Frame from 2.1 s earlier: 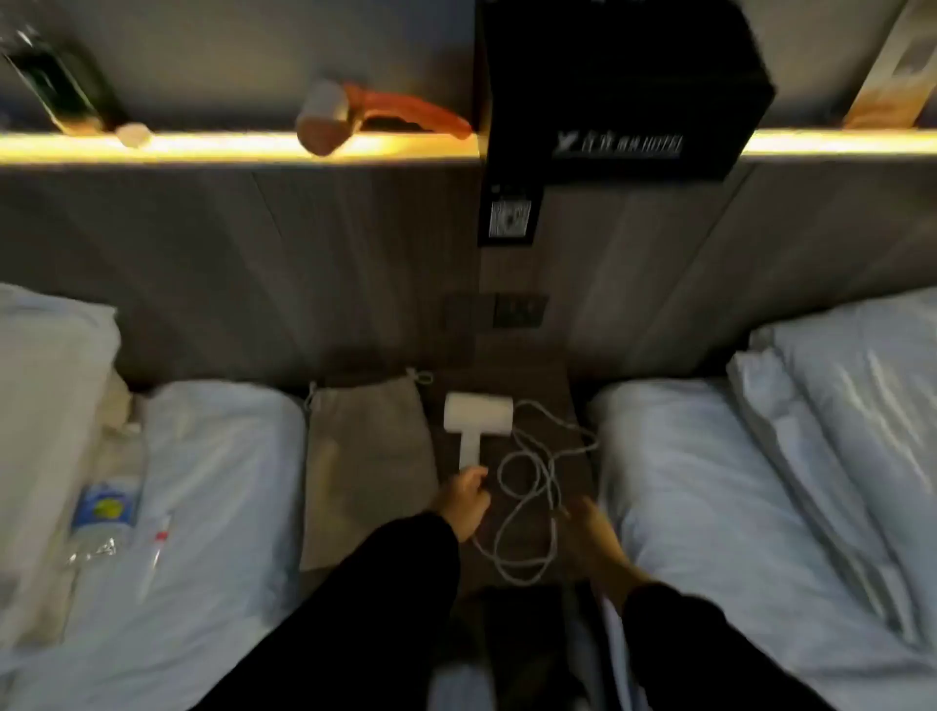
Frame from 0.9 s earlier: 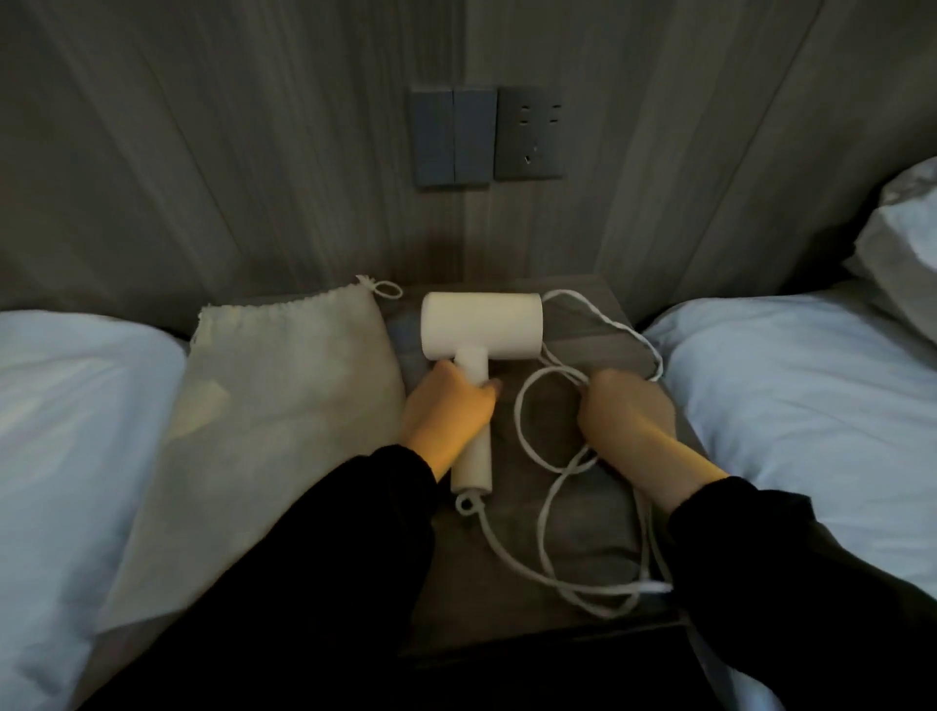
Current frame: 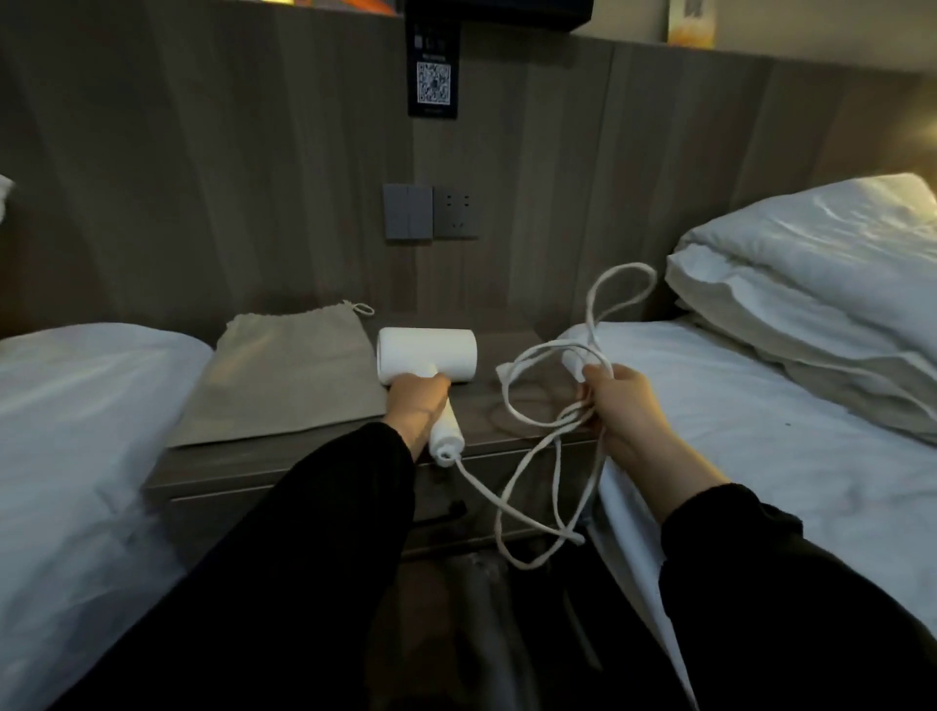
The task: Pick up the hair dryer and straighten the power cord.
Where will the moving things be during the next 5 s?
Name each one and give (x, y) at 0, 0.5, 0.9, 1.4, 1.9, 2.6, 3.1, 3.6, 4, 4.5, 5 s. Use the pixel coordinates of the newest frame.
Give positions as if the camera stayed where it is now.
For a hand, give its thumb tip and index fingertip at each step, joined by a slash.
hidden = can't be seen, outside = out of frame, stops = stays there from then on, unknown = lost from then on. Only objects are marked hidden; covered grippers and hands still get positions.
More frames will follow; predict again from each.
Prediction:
white hair dryer with power cord: (429, 369) (426, 341) (426, 360) (433, 356) (431, 360) (434, 351) (429, 368) (428, 370) (420, 365) stops
left hand: (446, 379)/(439, 386) (483, 356)/(489, 340) (510, 423)/(520, 425) (466, 376)/(488, 388) (464, 391)/(476, 389) (423, 365)/(444, 369) (499, 434)/(511, 442) (541, 489)/(546, 509) (487, 470)/(496, 500) (459, 405)/(485, 423) (465, 417)/(486, 438)
right hand: (584, 369)/(580, 390) (579, 377)/(574, 387) (572, 418)/(566, 415) (582, 420)/(611, 440) (567, 449)/(558, 449) (578, 445)/(573, 443) (606, 480)/(565, 477) (585, 496)/(553, 475) (576, 511)/(597, 516) (614, 496)/(595, 501) (594, 521)/(594, 538)

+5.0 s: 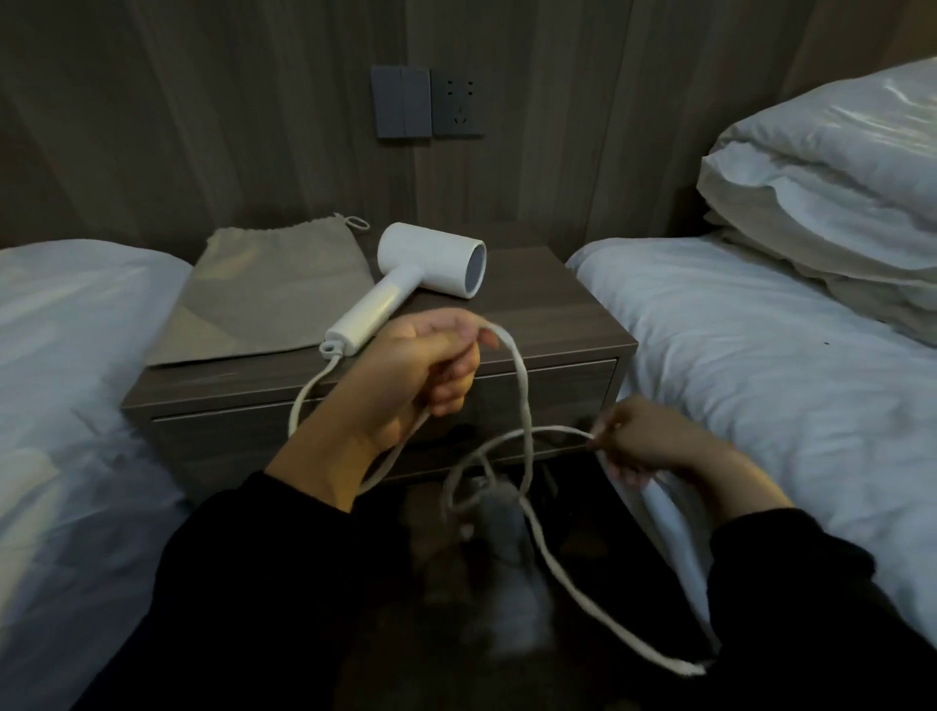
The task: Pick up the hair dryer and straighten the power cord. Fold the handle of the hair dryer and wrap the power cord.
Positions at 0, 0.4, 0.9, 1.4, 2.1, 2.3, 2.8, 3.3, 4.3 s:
white hair dryer with power cord: (414, 270) (414, 271) (417, 271) (421, 267) (537, 235) (583, 268) (546, 271) (455, 347) (428, 319)
left hand: (469, 327)/(494, 349) (469, 320)/(497, 341) (424, 328)/(423, 313) (437, 322)/(402, 322) (479, 328)/(475, 319) (497, 355)/(495, 351) (368, 263)/(419, 276) (467, 357)/(440, 286) (420, 309)/(392, 267)
right hand: (609, 443)/(608, 460) (586, 431)/(569, 443) (577, 400)/(577, 407) (537, 355)/(550, 379) (527, 282)/(494, 303) (550, 281)/(520, 302) (525, 308)/(559, 343) (471, 368)/(493, 350) (516, 358)/(537, 373)

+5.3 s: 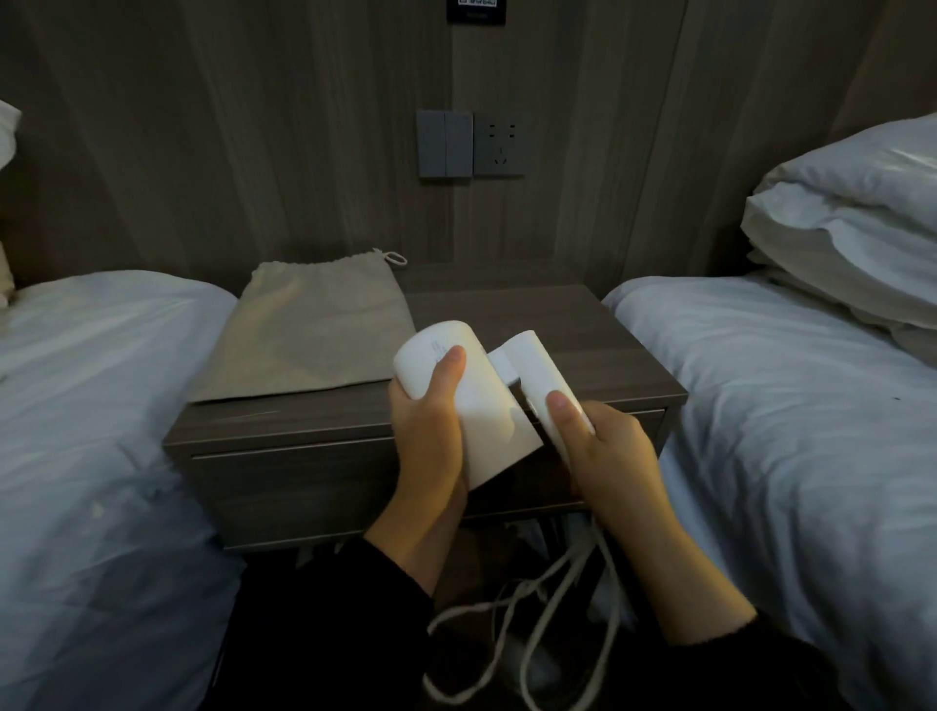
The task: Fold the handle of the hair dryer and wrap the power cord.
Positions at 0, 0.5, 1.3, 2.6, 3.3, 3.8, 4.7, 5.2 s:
white hair dryer with power cord: (486, 399) (536, 398) (531, 424) (526, 340) (486, 363) (493, 339) (539, 420) (571, 444)
left hand: (457, 348)/(426, 352) (504, 457)/(486, 322) (482, 477)/(488, 386) (516, 445)/(486, 361) (465, 432)/(431, 353) (497, 419)/(447, 361) (482, 480)/(481, 353) (527, 500)/(569, 403)
right hand: (555, 389)/(569, 446) (593, 368)/(606, 401) (632, 387)/(634, 393) (602, 385)/(584, 398) (548, 436)/(499, 409) (545, 448)/(543, 449) (607, 431)/(558, 433) (584, 376)/(604, 375)

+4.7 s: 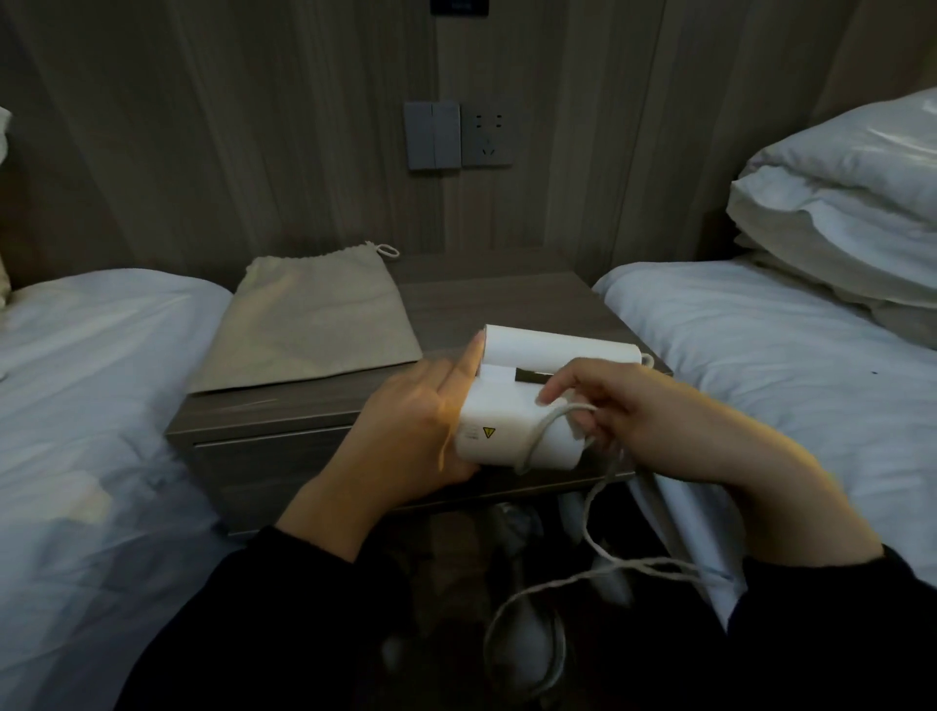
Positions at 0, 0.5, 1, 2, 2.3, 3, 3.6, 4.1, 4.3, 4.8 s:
white hair dryer with power cord: (527, 399) (557, 420) (548, 427) (496, 337) (474, 322) (444, 308) (412, 293) (395, 297) (383, 295) (395, 301)
left hand: (475, 458)/(470, 337) (517, 475)/(554, 381) (505, 476)/(532, 396) (478, 431)/(454, 323) (476, 400)/(431, 311) (463, 378)/(399, 296) (439, 356)/(360, 290) (428, 352)/(348, 297) (416, 349)/(331, 295) (424, 358)/(343, 298)
right hand: (592, 407)/(544, 410) (569, 355)/(586, 353) (535, 343)/(558, 346) (578, 355)/(580, 354) (552, 366)/(550, 394) (552, 438)/(527, 440) (621, 414)/(613, 416) (533, 464)/(533, 457) (581, 395)/(554, 378) (600, 366)/(631, 318)

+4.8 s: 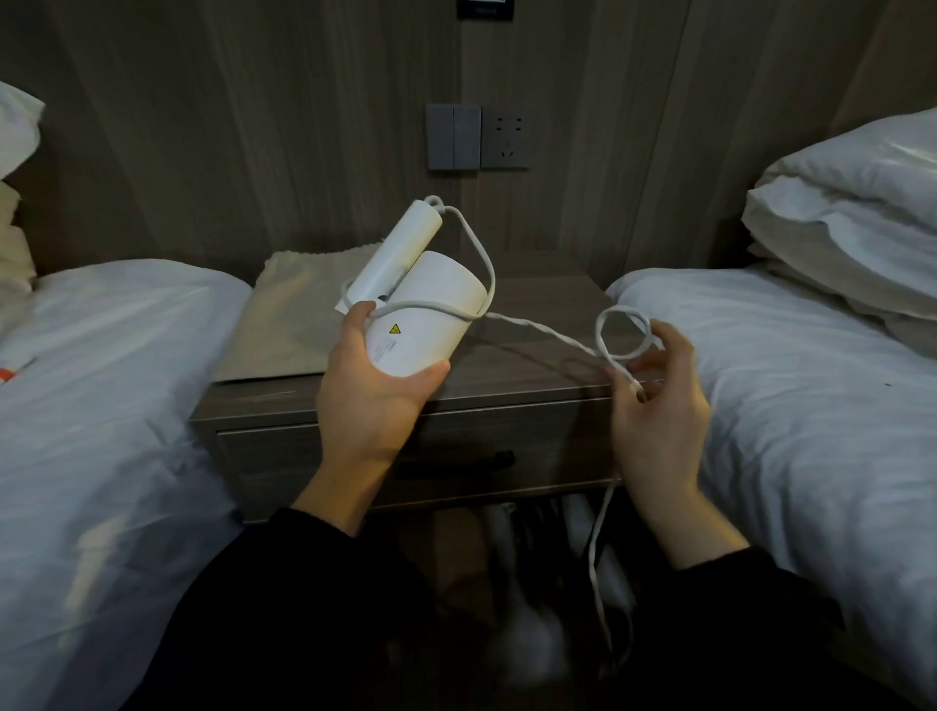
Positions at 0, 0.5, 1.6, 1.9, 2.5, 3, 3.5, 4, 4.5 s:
white hair dryer with power cord: (419, 298) (409, 288) (500, 297) (475, 308) (509, 363) (526, 407) (581, 449) stops
left hand: (445, 355)/(367, 294) (438, 347)/(359, 286) (506, 378)/(456, 278) (485, 381)/(434, 289) (475, 422)/(484, 322) (470, 461)/(511, 371) (527, 484)/(584, 412) (537, 489)/(581, 417) (522, 496)/(584, 408)
right hand: (618, 368)/(650, 322) (632, 376)/(599, 405) (518, 419)/(508, 379) (516, 412)/(496, 414) (569, 388)/(576, 398) (587, 396)/(561, 374) (599, 359)/(607, 357) (587, 350)/(599, 361) (593, 349)/(644, 405)

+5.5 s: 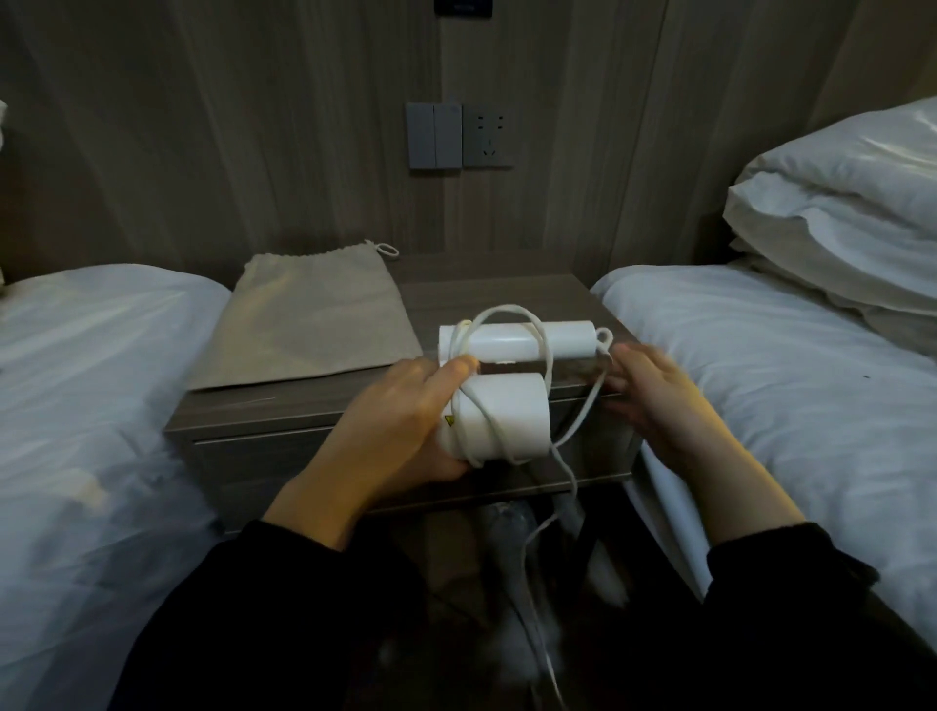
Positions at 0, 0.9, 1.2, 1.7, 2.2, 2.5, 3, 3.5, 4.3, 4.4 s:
white hair dryer with power cord: (502, 394) (516, 409) (489, 357) (469, 349) (468, 342) (475, 357) (513, 404) (532, 447) (555, 459) (555, 455)
left hand: (471, 467)/(469, 364) (508, 488)/(505, 361) (490, 444)/(456, 311) (482, 419)/(426, 291) (472, 413)/(419, 299) (461, 424)/(437, 303) (490, 463)/(483, 344) (483, 493)/(505, 379) (497, 508)/(543, 407) (503, 506)/(542, 400)
right hand: (605, 343)/(597, 348) (636, 356)/(637, 377) (568, 398)/(573, 428) (512, 427)/(530, 461) (515, 454)/(532, 493) (524, 435)/(502, 444) (546, 416)/(546, 430) (601, 383)/(579, 380) (628, 389)/(623, 395) (634, 398)/(621, 392)

